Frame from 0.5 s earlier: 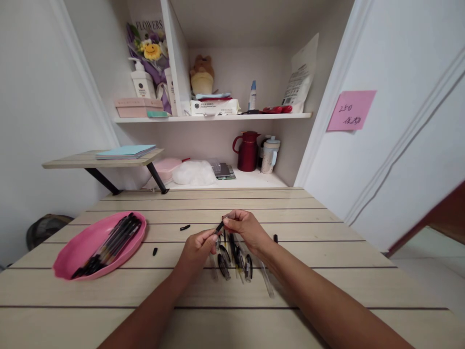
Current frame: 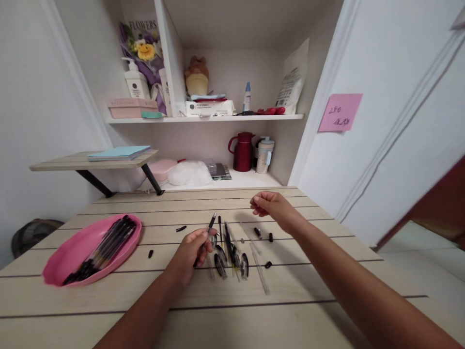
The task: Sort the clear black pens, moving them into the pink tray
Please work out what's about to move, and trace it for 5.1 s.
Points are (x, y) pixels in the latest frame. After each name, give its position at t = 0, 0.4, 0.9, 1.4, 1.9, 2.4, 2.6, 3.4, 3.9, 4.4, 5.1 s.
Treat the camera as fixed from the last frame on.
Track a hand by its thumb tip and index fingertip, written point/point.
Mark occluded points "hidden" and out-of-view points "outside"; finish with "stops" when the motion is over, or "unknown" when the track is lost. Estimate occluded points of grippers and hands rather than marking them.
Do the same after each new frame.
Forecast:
clear black pen: (206, 238) (206, 237) (208, 240) (206, 240) (201, 234) (189, 226) (192, 229) (212, 244) stops
clear pen cap with black clip: (244, 265) (244, 265) (244, 265) (244, 265) (244, 265) (244, 265) (245, 268) (239, 217) (232, 215) (225, 225) (221, 222)
small black pen part: (270, 237) (270, 237) (272, 237) (265, 242) (264, 247) (264, 247) (264, 247) (264, 247) hidden hidden hidden
left hand: (208, 232)/(215, 231) (212, 237)/(213, 228) (213, 238)/(215, 231) (209, 236)/(214, 227) (204, 234)/(205, 225) (191, 227)/(191, 218) (195, 228)/(195, 220) (216, 243)/(218, 238) (216, 242)/(219, 241) (216, 244)/(221, 242) (215, 240)/(220, 233)
right hand: (253, 199)/(253, 205) (288, 233)/(283, 235) (278, 238)/(272, 240) (271, 245)/(265, 245) (256, 231)/(252, 234) (241, 251)/(241, 252) (247, 257)/(246, 258) (243, 211)/(241, 210) (239, 205)/(238, 204) (226, 221)/(226, 220) (227, 221)/(226, 219)

